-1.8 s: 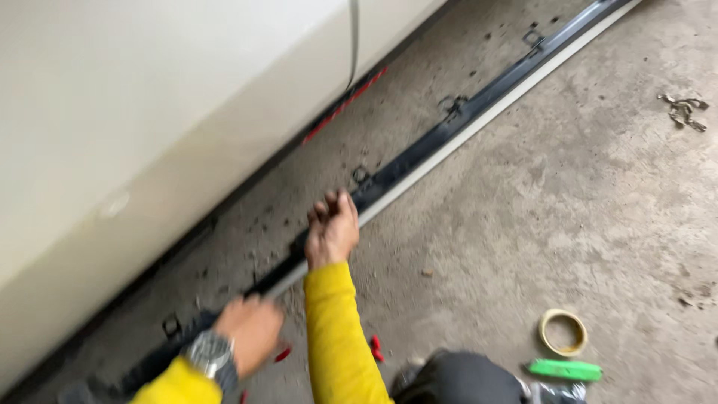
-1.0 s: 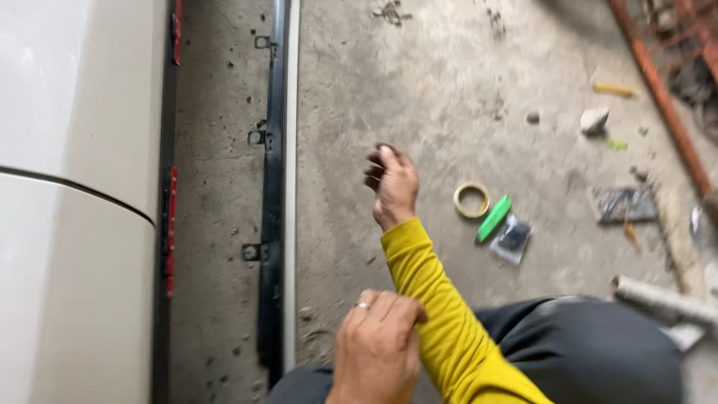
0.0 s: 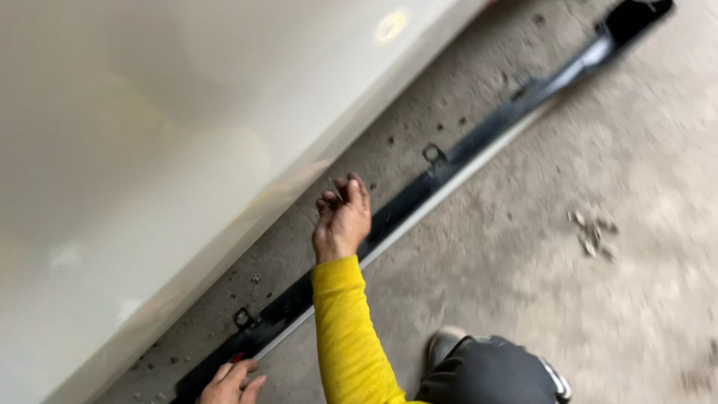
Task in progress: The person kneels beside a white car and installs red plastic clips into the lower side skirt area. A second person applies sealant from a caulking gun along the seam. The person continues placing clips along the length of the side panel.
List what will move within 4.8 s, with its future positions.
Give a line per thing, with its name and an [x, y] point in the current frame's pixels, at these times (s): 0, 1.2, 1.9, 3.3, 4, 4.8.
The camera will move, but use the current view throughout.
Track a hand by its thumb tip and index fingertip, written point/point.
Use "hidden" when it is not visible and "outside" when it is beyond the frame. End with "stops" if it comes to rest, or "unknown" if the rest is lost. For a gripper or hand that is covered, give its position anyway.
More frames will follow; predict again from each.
left hand: [259, 375]/[253, 366] [385, 312]/[384, 299] [407, 286]/[386, 261] [378, 251]/[380, 239] stops
right hand: [358, 182]/[353, 175] [393, 110]/[389, 109] [368, 120]/[362, 120] [373, 114]/[371, 116] [374, 111]/[371, 113] [376, 109]/[372, 112]

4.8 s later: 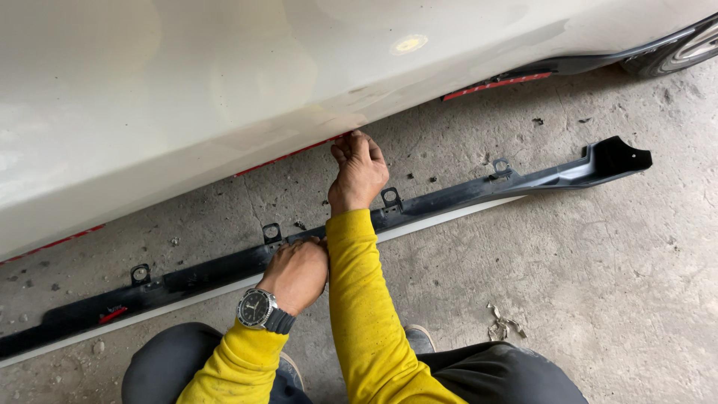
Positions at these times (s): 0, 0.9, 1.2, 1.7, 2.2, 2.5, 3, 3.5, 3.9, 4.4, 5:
left hand: [315, 258]/[320, 252] [317, 259]/[324, 250] [321, 259]/[326, 250] [332, 238]/[332, 235] [330, 236]/[331, 232] [331, 238]/[332, 234] [321, 260]/[321, 255] [318, 265]/[315, 260] [319, 262]/[316, 257] [322, 261]/[320, 256] [311, 265]/[309, 261]
right hand: [360, 131]/[357, 132] [358, 132]/[355, 132] [359, 132]/[356, 131] [352, 116]/[351, 126] [355, 116]/[346, 121] [356, 118]/[347, 125] [350, 134]/[350, 137] [353, 137]/[352, 134] [349, 132]/[348, 133] [347, 133]/[350, 136] [335, 149]/[330, 149]

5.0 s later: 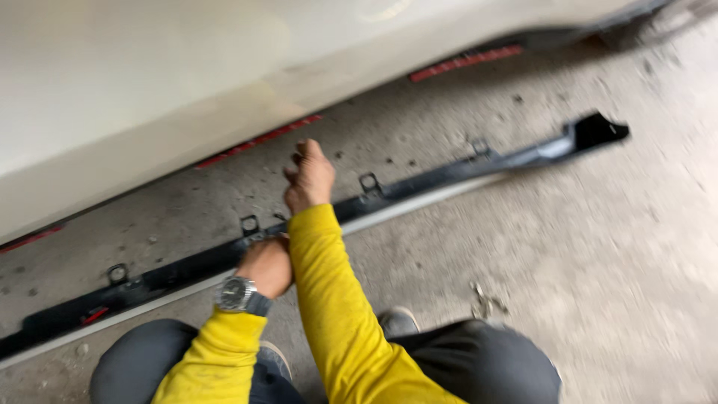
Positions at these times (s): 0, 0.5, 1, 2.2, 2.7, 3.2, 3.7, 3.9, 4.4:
left hand: [292, 251]/[290, 249] [296, 251]/[295, 245] [296, 249]/[293, 243] [302, 252]/[303, 237] [298, 254]/[296, 245] [291, 253]/[292, 246] [298, 248]/[295, 245] stops
right hand: [306, 132]/[302, 133] [318, 123]/[319, 123] [320, 118]/[319, 121] [323, 111]/[326, 117] [320, 114]/[322, 120] [313, 129]/[312, 131] [323, 122]/[323, 122] [323, 120]/[323, 121] [320, 115]/[323, 115]

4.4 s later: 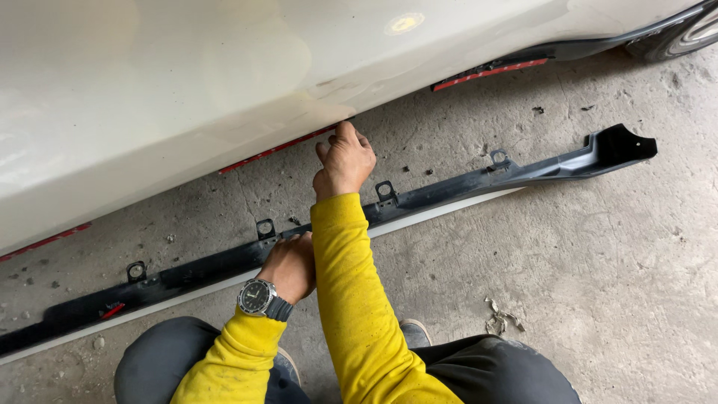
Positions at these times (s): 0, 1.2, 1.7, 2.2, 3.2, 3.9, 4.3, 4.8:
long red tape backing strip: [278, 148] [268, 171] [244, 241] [219, 312] stops
left hand: [318, 256]/[314, 250] [261, 216]/[251, 213] [242, 246]/[217, 248] [136, 320]/[108, 311] [92, 310]/[104, 312] [81, 318]/[93, 313] [85, 315]/[93, 310] [89, 310]/[97, 300]
right hand: [341, 123]/[344, 123] [268, 200]/[264, 204] [215, 327]/[214, 326] [167, 285]/[157, 281] [108, 220]/[112, 222] [111, 212]/[119, 222] [116, 213]/[117, 220] [120, 212]/[119, 224]

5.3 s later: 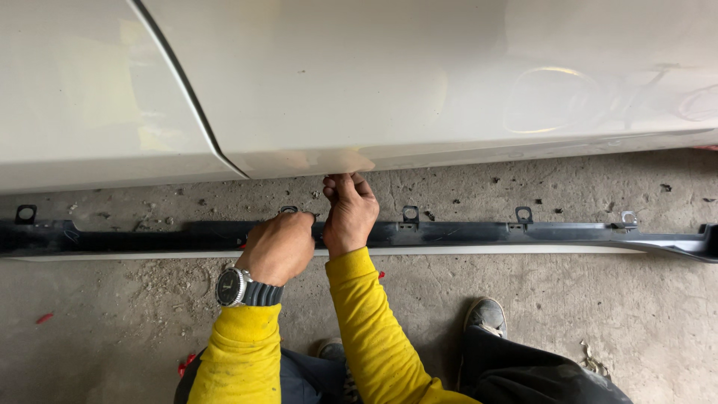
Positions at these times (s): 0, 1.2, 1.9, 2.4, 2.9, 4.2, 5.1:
left hand: [304, 238]/[305, 232] [313, 238]/[306, 230] [312, 241]/[307, 229] [313, 243]/[308, 226] [314, 235]/[314, 230] [308, 235]/[308, 228] [335, 173]/[330, 171]

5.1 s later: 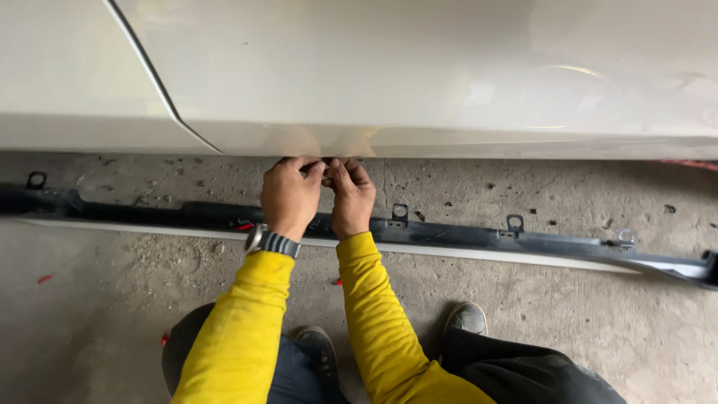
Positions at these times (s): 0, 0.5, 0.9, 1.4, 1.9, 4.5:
left hand: [320, 163]/[317, 161] [321, 155]/[314, 152] [316, 155]/[310, 153] [316, 153]/[312, 156] [316, 157]/[309, 156] [469, 301]/[435, 275]
right hand: [336, 157]/[333, 154] [336, 143]/[333, 141] [349, 143]/[344, 140] [348, 146]/[344, 141] [345, 146]/[341, 142] [686, 182]/[673, 178]

